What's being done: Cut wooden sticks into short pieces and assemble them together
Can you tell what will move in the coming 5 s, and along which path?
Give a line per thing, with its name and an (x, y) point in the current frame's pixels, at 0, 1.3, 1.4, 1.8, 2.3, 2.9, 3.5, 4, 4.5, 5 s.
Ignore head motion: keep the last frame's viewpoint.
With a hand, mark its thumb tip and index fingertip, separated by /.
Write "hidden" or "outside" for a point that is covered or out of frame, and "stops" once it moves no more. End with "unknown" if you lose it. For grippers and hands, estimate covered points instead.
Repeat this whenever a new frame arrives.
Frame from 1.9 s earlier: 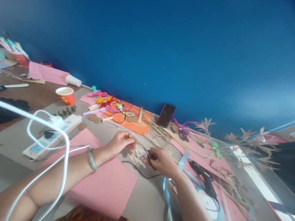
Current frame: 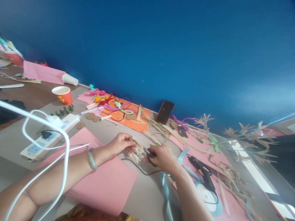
black-handled scissors: (147, 152) (150, 151) (150, 150) (149, 151) (149, 152) (150, 152) (149, 152) (147, 152) (151, 151) (149, 143)
thin tan wooden strip: (136, 142) (135, 137) (135, 137) (135, 138) (135, 138) (135, 139) (136, 144) (136, 144) (138, 150) hidden
left hand: (138, 142)/(137, 145) (135, 135)/(134, 139) (135, 135)/(133, 138) (136, 137)/(134, 140) (136, 139)/(135, 142) (136, 140)/(135, 142) (137, 144)/(136, 146) (139, 145)/(136, 148) (137, 150)/(138, 148) (129, 145)/(139, 142)
right hand: (145, 156)/(154, 158) (149, 156)/(155, 156) (150, 156)/(156, 156) (148, 156)/(156, 157) (148, 157)/(157, 158) (149, 158)/(157, 158) (148, 158)/(155, 157) (146, 158)/(153, 158) (149, 157)/(158, 160) (152, 150)/(151, 147)

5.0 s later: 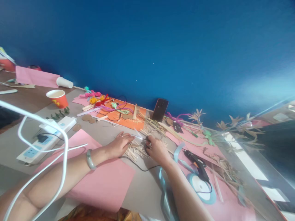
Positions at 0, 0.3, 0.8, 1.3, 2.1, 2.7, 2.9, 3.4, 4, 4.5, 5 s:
black-handled scissors: (145, 141) (147, 139) (148, 139) (157, 136) (156, 135) (144, 129) (146, 129) (145, 131) (149, 132) (143, 139) (142, 138)
flat tan wooden strip: hidden hidden hidden hidden hidden (133, 136) (134, 136) (133, 137) (127, 131) (128, 132) (126, 128)
left hand: (126, 144)/(136, 140) (127, 144)/(137, 139) (130, 143)/(136, 141) (132, 151)/(139, 149) (135, 157)/(143, 150) (133, 136)/(130, 139) (132, 135)/(131, 140) (131, 134)/(133, 140) (128, 131)/(127, 133) (128, 131)/(127, 133) (126, 128)/(125, 130)
right hand: (148, 146)/(148, 144) (148, 146)/(149, 145) (150, 147)/(151, 146) (156, 144)/(160, 145) (156, 142)/(158, 142) (133, 135)/(139, 134) (134, 136)/(141, 135) (135, 138)/(141, 136) (147, 135)/(149, 136) (142, 144)/(145, 144) (142, 144)/(145, 141)

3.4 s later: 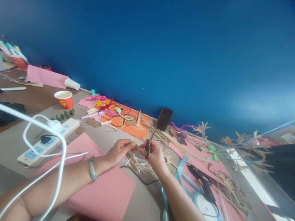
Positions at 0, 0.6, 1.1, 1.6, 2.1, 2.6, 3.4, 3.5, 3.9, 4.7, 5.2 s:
black-handled scissors: (150, 141) (153, 142) (146, 149) stops
flat tan wooden strip: (137, 146) (131, 139) (132, 141) (129, 136) (129, 137) (130, 137) (130, 137) (131, 137) (130, 136) (130, 136) (131, 138)
left hand: (135, 143)/(137, 149) (132, 139)/(130, 141) (131, 139)/(130, 141) (130, 136)/(129, 138) (131, 136)/(128, 137) (131, 136)/(129, 137) (132, 137)/(129, 138) (132, 137)/(129, 138) (132, 137)/(129, 138) (131, 136)/(129, 138) (132, 139)/(131, 140)
right hand: (139, 147)/(145, 146) (150, 145)/(153, 146) (145, 154)/(148, 154) (146, 154)/(149, 152) (141, 155)/(147, 154) (139, 156)/(148, 156) (142, 155)/(150, 157) (142, 155)/(150, 157) (143, 154)/(152, 157) stops

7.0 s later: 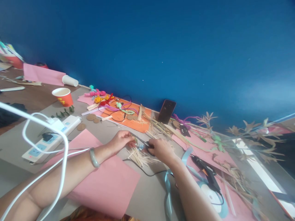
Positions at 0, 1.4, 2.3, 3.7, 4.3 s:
flat tan wooden strip: (134, 138) (131, 131) (131, 131) (133, 132) (134, 136)
left hand: (137, 137)/(134, 141) (133, 131)/(130, 132) (133, 132)/(131, 132) (134, 134)/(134, 136) (137, 137)/(137, 140)

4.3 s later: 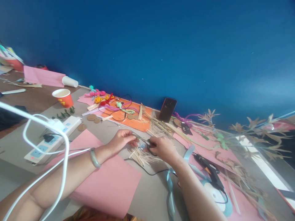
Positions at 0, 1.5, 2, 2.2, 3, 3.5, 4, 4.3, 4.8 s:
flat tan wooden strip: (135, 135) (129, 128) (132, 131) (132, 131) (132, 132) (132, 132) (131, 131) stops
left hand: (137, 137)/(138, 139) (132, 128)/(129, 129) (134, 130)/(130, 131) (133, 131)/(130, 131) (133, 132)/(129, 131) (133, 132)/(130, 131) (134, 132)/(131, 131) (133, 132)/(132, 131) (133, 130)/(132, 132)

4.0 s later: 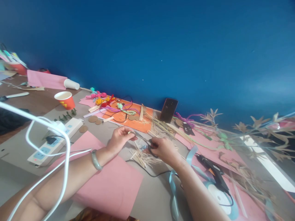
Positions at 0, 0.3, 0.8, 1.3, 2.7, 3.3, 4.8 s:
black-handled scissors: (148, 143) (149, 143) (150, 143) (151, 142) (149, 144) (148, 144) (155, 131)
flat tan wooden strip: (132, 133) (132, 131) (132, 131) (134, 131) (135, 136) (136, 138) hidden
left hand: (135, 133)/(132, 132) (134, 133)/(133, 133) (134, 131)/(133, 133) (134, 131)/(133, 133) (138, 138)/(137, 140) (139, 139)/(136, 141) (132, 131)/(133, 128)
right hand: (148, 146)/(156, 149) (149, 146)/(157, 149) (149, 145)/(157, 149) (149, 144)/(159, 149) (151, 147)/(156, 148) (150, 149)/(155, 149) (156, 136)/(159, 140)

